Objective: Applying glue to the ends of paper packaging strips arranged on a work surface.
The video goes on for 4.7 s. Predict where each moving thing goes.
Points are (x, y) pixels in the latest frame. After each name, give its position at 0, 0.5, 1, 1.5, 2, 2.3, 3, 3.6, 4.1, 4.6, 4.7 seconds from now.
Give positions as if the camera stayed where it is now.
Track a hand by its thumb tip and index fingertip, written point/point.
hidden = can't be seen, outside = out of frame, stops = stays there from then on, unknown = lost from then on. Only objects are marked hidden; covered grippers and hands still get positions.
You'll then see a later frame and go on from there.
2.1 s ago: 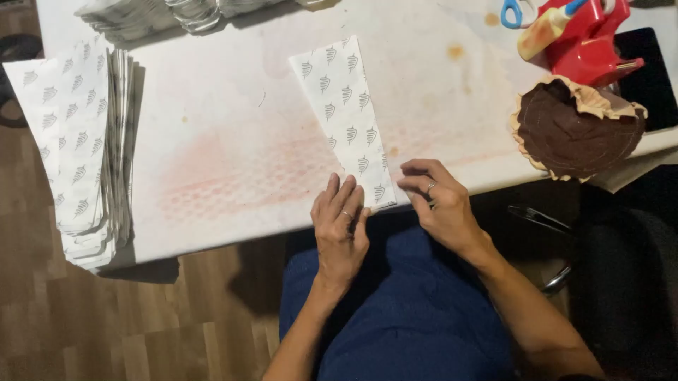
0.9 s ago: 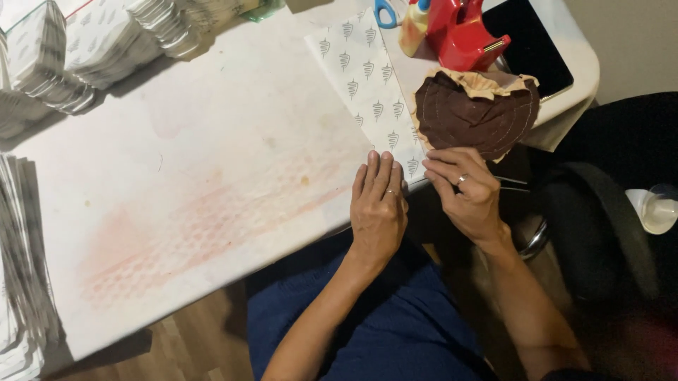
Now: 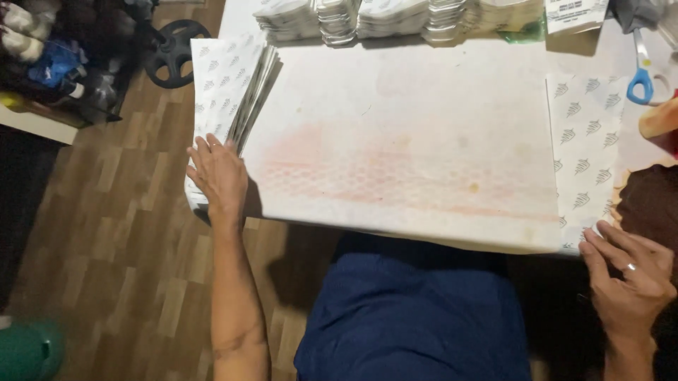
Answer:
white printed paper sleeve: (585, 153) (576, 140) stops
white printed paper sleeve: hidden (299, 93) (516, 138) (516, 139) (515, 128) (508, 130) (508, 133) (506, 148) (499, 135) (489, 138) (488, 138)
white printed paper sleeve: hidden (275, 115) (294, 122) stops
left hand: (226, 144)/(208, 137) (314, 192)/(316, 154) (464, 203)/(470, 195) (425, 231)/(442, 190) (487, 226)/(503, 201) (498, 228)/(505, 209) (496, 230)/(492, 228) (514, 199)/(486, 175) (513, 194)/(488, 173) (498, 230)/(508, 226) (503, 232)/(510, 230)
right hand: (588, 235)/(590, 233) (559, 230)/(569, 220) (485, 228)/(490, 212) (507, 219)/(498, 211) (488, 234)/(494, 211) (505, 230)/(517, 210) (513, 229)/(516, 224) (531, 226)/(533, 227) (548, 223)/(552, 221) (522, 242)/(514, 233) (518, 238)/(513, 235)

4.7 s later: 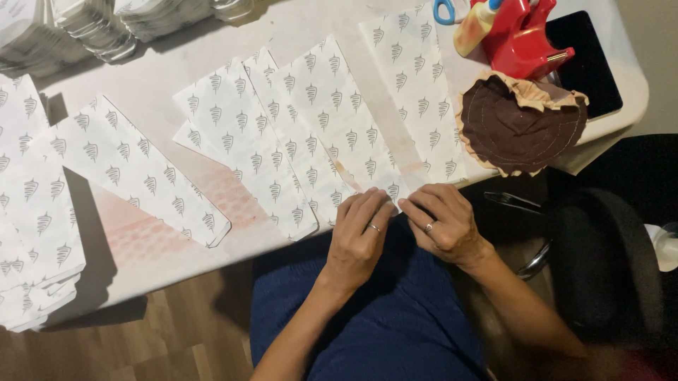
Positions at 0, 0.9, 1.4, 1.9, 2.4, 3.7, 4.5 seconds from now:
white printed paper sleeve: (339, 119) (354, 107) (352, 106) (353, 104) (368, 96) (380, 102) (380, 102)
white printed paper sleeve: (291, 135) (291, 135) (291, 135) (291, 135) (291, 135) (333, 109) (333, 109)
left hand: (389, 208)/(392, 205) (383, 205)/(381, 204) (388, 199)/(380, 202) (375, 203)/(384, 185) (410, 199)/(408, 173) (393, 183)/(381, 155) (387, 193)/(379, 167)
right hand: (407, 206)/(401, 205) (400, 200)/(400, 195) (398, 194)/(401, 192) (408, 190)/(402, 186) (449, 178)/(447, 164) (408, 194)/(405, 178) (409, 196)/(408, 179)

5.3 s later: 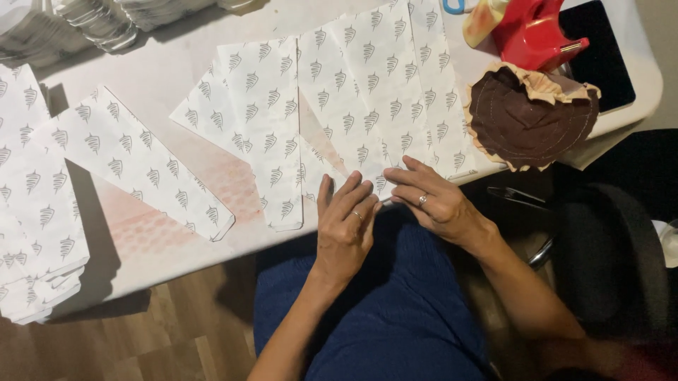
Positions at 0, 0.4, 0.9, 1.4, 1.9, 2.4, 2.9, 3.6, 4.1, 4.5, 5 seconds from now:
white printed paper sleeve: (268, 127) (268, 127) (253, 132) (177, 121) (168, 140) (166, 144) (166, 144) (166, 144) (166, 144) (187, 138) (224, 148)
white printed paper sleeve: (226, 129) (226, 129) (226, 129) (275, 163) (266, 140) (275, 129) (292, 117) (301, 122) (305, 120) (312, 129) (312, 129)
left hand: (382, 202)/(377, 197) (370, 198)/(374, 192) (299, 162)/(256, 142) (227, 146)/(207, 113) (215, 166)/(182, 149) (338, 189)/(310, 161) (345, 189)/(325, 158) (337, 219)/(334, 211) (331, 211)/(329, 205) (268, 193)/(255, 167) (337, 210)/(295, 184)
right hand: (389, 195)/(391, 191) (390, 187)/(394, 188) (396, 189)/(381, 185) (332, 219)/(316, 198) (319, 232)/(314, 206) (367, 191)/(364, 167) (366, 189)/(365, 166) (344, 215)/(340, 208) (341, 207)/(348, 205) (348, 204)/(339, 202) (361, 206)/(330, 198)

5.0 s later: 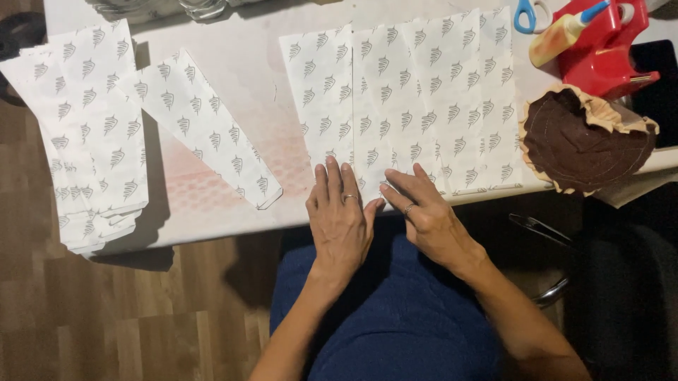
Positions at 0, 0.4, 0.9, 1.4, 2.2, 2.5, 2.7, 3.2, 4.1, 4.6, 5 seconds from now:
white printed paper sleeve: (323, 111) (320, 112) (316, 118) (318, 118) (323, 114) (323, 117) (325, 121) (331, 126) stops
white printed paper sleeve: (206, 127) (206, 127) (206, 127) (206, 127) (206, 127) (206, 127) (206, 127) (216, 124) (273, 127) stops
left hand: (382, 200)/(347, 168) (348, 217)/(338, 189) (338, 216)/(333, 205) (340, 207)/(332, 206) (340, 205)/(328, 206) (329, 204)/(321, 200) (322, 207)/(322, 196) (288, 193)/(270, 163) (300, 224)/(290, 204) (297, 222)/(289, 212) (293, 214)/(288, 215)
right hand: (406, 200)/(380, 186) (376, 202)/(360, 189) (344, 213)/(346, 205) (344, 206)/(349, 206) (345, 204)/(353, 204) (351, 204)/(352, 201) (355, 206)/(351, 203) (354, 204)/(342, 197) (301, 221)/(294, 206) (303, 220)/(306, 212) (305, 212)/(315, 211)

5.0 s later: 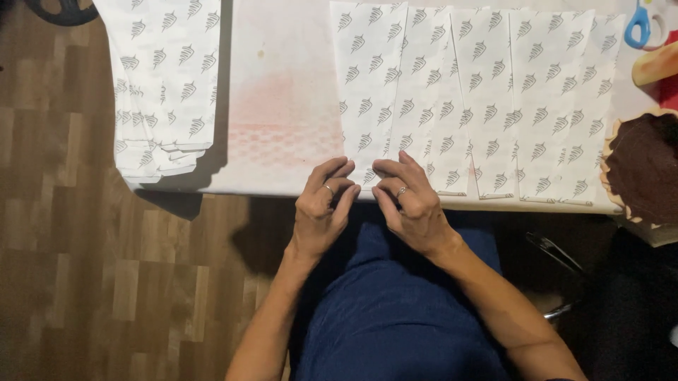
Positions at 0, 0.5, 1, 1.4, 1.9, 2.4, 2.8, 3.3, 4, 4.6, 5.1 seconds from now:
white printed paper sleeve: hidden hidden (167, 54) (268, 76) (328, 92) (323, 93) stops
white printed paper sleeve: hidden hidden hidden hidden hidden hidden hidden hidden (136, 57) (165, 59) (237, 78)
white printed paper sleeve: hidden hidden hidden hidden hidden hidden hidden hidden hidden (183, 62) (258, 78)
left hand: (359, 186)/(353, 186) (345, 180)/(344, 176) (196, 129)/(184, 107) (288, 161)/(295, 126) (361, 183)/(337, 149) (322, 194)/(322, 171) (319, 196)/(317, 185) (321, 184)/(311, 180) (190, 130)/(168, 112) (223, 128)/(222, 122) (291, 147)/(278, 151)
right hand: (370, 187)/(380, 188) (375, 188)/(377, 186) (378, 188)/(377, 188) (378, 190)/(377, 189) (376, 187)/(370, 186) (326, 195)/(329, 181) (326, 194)/(332, 189) (330, 186)/(338, 189) (337, 189)/(335, 187) stops

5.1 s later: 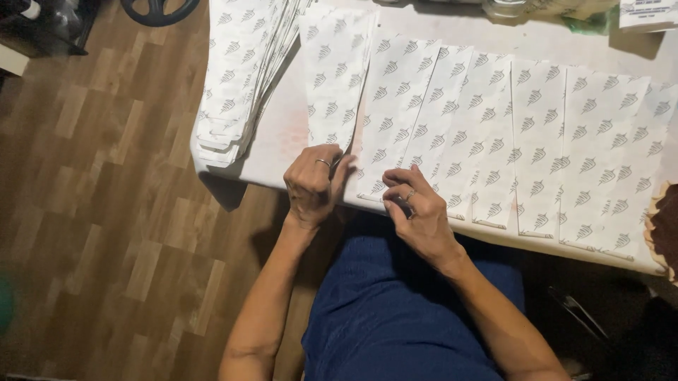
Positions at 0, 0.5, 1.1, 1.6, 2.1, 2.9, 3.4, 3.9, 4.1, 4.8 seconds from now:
white printed paper sleeve: (335, 85) (326, 89) (318, 84) (311, 95) (281, 94) stops
white printed paper sleeve: (338, 89) (331, 98) (320, 108) (359, 99) (352, 102) (342, 111) stops
left hand: (352, 153)/(340, 156) (298, 138)/(292, 135) (292, 154)/(289, 145) (337, 170)/(342, 161) (332, 162)/(334, 149) (337, 197)/(347, 177) (332, 194)/(337, 176) (331, 190)/(330, 188) (336, 187)/(331, 182) (345, 188)/(333, 174)
right hand: (384, 201)/(384, 199) (383, 200)/(377, 192) (334, 153)/(341, 126) (361, 146)/(373, 126) (358, 147)/(366, 136) (351, 184)/(352, 177) (341, 196)/(346, 187) (342, 190)/(348, 190) (347, 189)/(352, 190) (351, 193)/(352, 190)

